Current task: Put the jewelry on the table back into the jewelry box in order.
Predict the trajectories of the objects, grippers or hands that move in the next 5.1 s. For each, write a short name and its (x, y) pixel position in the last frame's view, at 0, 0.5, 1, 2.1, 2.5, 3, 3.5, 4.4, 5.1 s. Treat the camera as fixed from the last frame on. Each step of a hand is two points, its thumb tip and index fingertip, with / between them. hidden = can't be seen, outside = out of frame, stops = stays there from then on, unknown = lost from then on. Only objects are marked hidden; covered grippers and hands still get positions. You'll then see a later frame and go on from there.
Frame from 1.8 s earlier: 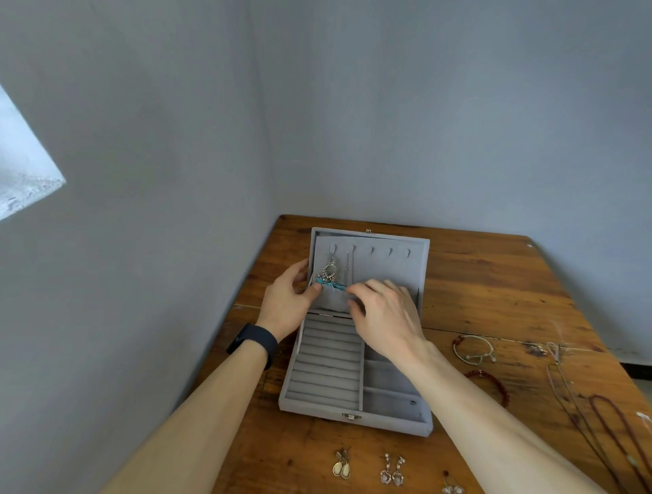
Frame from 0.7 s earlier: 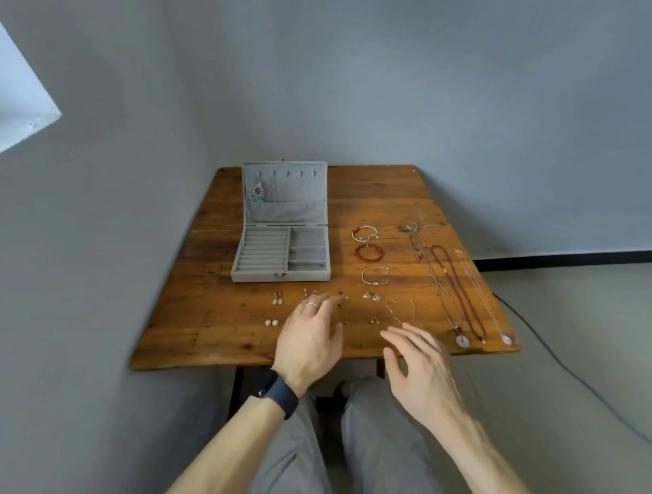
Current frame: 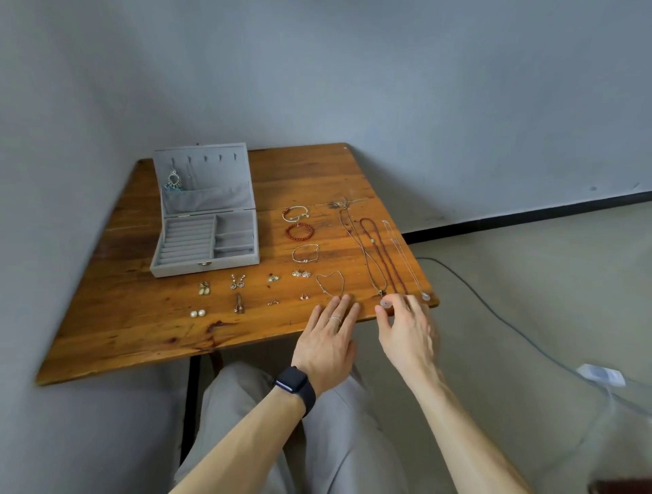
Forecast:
tan cord necklace with round pendant: (365, 253) (362, 254) (352, 251) (276, 246) (242, 225) (186, 171) (191, 143) (222, 172) (212, 179)
left hand: (353, 336)/(356, 299) (354, 314)/(354, 296) (356, 248)/(366, 255) (211, 206)/(206, 212) (157, 197)/(153, 206) (92, 93)/(86, 89) (178, 82)/(179, 78) (194, 169)/(205, 165) (206, 189)/(204, 191)
right hand: (381, 310)/(385, 307) (378, 296)/(377, 292) (371, 268)/(368, 276) (350, 260)/(348, 262) (306, 207)/(304, 211) (218, 173)/(221, 172) (202, 162)/(205, 152) (228, 155)/(224, 152) (222, 184)/(210, 187)

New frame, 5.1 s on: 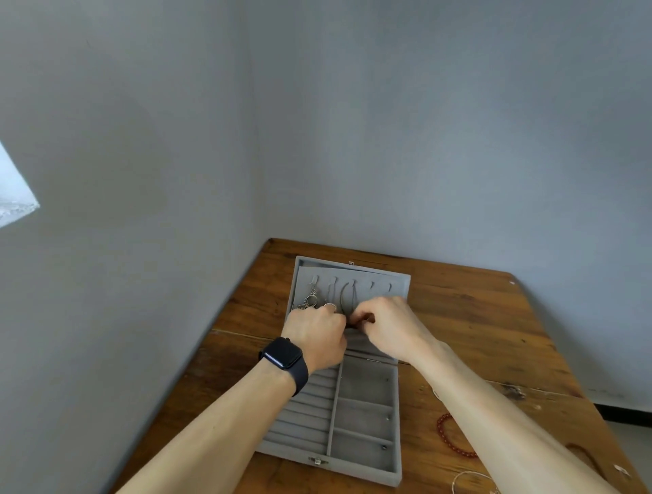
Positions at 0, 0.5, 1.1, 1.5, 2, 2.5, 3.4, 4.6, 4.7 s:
dark red cord necklace: (585, 456) (585, 456) (585, 456) (585, 456) (585, 456) (585, 456) (585, 456) outside outside
left hand: (343, 323)/(338, 321) (336, 319)/(337, 318) (334, 316)/(336, 313) (331, 316)/(332, 308) (334, 318)/(337, 305) (413, 475)/(409, 442) outside outside outside
right hand: (364, 319)/(347, 318) (375, 320)/(364, 297) (352, 325)/(339, 322) (374, 337)/(370, 315) (379, 349)/(366, 323) outside outside outside outside

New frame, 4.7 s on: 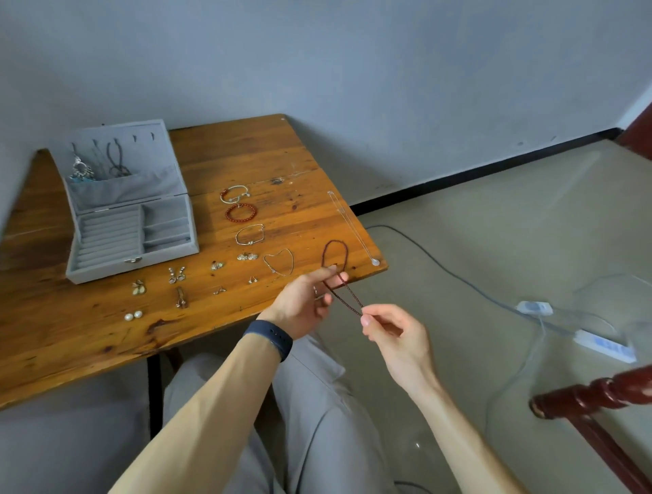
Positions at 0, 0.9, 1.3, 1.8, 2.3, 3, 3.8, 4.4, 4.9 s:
dark red cord necklace: (337, 273) (357, 324) (282, 263) (182, 252) (126, 168) (155, 159) (151, 164) (157, 163) (147, 163)
left hand: (336, 271)/(338, 272) (289, 287)/(297, 273) (242, 272)/(244, 289) (9, 271)/(13, 266) outside (120, 102)/(125, 101) (114, 125)/(111, 124) (125, 135)/(119, 115) (125, 140)/(118, 115)
right hand: (366, 321)/(363, 313) (324, 295)/(313, 289) (287, 247)/(274, 243) (242, 212)/(232, 204) (163, 156)/(159, 153) (141, 137)/(129, 121) (140, 131)/(144, 131) (168, 156)/(166, 148) (159, 169)/(157, 158)

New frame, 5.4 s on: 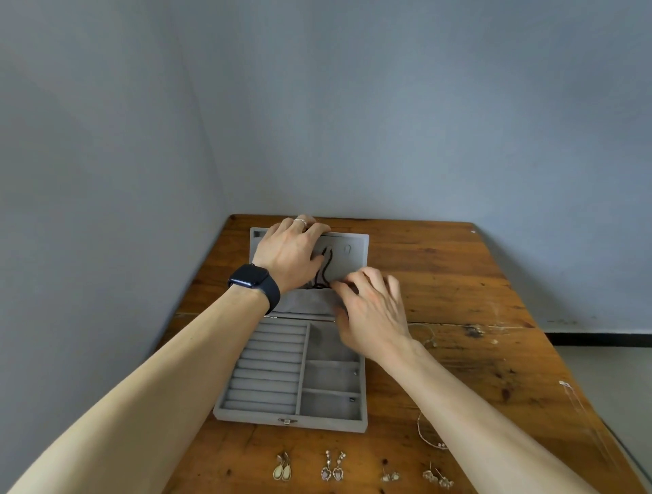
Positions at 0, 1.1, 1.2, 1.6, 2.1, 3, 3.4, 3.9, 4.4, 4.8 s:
pale teardrop earring: (286, 469) (286, 469) (286, 469) (283, 466) outside outside (311, 425) (294, 362) (302, 337) (303, 336)
pale teardrop earring: (277, 469) (277, 469) (277, 469) (277, 469) (277, 469) (222, 483) (212, 475) stops
left hand: (322, 251)/(324, 221) outside/(240, 482) outside/(241, 480) outside/(240, 481) (241, 487)/(243, 464) (212, 475)/(209, 480) (200, 471)/(204, 455) (199, 473)/(205, 457) stops
right hand: (345, 317)/(339, 290) (293, 482)/(294, 461) (288, 473)/(290, 447) (290, 472)/(286, 463) outside outside (310, 431)/(301, 428) (287, 351)/(286, 349) (300, 330)/(299, 329) (305, 332)/(301, 321)

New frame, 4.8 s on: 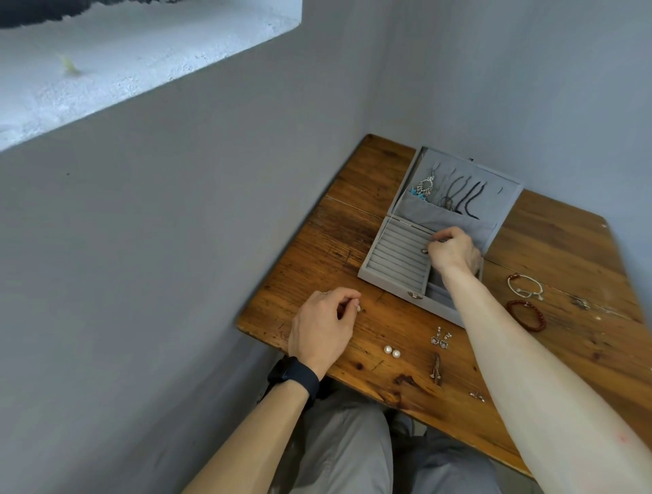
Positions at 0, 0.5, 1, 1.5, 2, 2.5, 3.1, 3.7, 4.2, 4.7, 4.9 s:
pale teardrop earring: (360, 308) (359, 308) (360, 309) (415, 269) (419, 251) (420, 247) stops
pearl stud earring: (396, 353) (396, 353) (396, 353) (396, 353) (396, 353) (396, 353) (396, 353) (396, 353) (396, 353) (452, 392) (462, 400)
left hand: (356, 298)/(360, 292) (356, 300)/(362, 295) (357, 301)/(363, 297) (417, 257)/(417, 257) (425, 242)/(422, 242) (424, 238)/(424, 238) (422, 243)/(429, 238) (405, 265)/(415, 249) (362, 339)/(361, 304) stops
right hand: (434, 245)/(433, 235) (428, 239)/(433, 240) (439, 253)/(436, 245) (446, 280)/(454, 263) (449, 282)/(455, 263) (449, 281)/(456, 261) (449, 281)/(455, 263) (450, 283)/(455, 263) (396, 364)/(403, 346) (447, 399)/(449, 391) (455, 405)/(460, 399)

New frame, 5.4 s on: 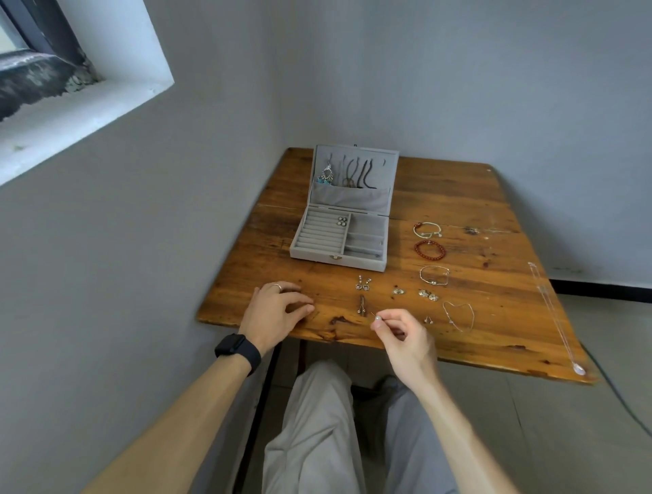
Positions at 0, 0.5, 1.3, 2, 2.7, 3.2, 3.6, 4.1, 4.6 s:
pearl stud earring: (378, 319) (376, 309) (340, 231) stops
pearl stud earring: (312, 307) (311, 265) (310, 265) (310, 266) (312, 229) (337, 228) stops
left hand: (311, 305)/(311, 299) (310, 267)/(309, 261) (304, 265)/(304, 259) (305, 267)/(305, 262) (310, 232)/(312, 226) (334, 225)/(338, 223) (336, 228)/(337, 225) (337, 228)/(340, 226) (331, 248)/(335, 229)
right hand: (375, 323)/(375, 318) (372, 313)/(372, 308) (342, 229)/(336, 227) (345, 229)/(342, 226) (356, 240)/(365, 228) stops

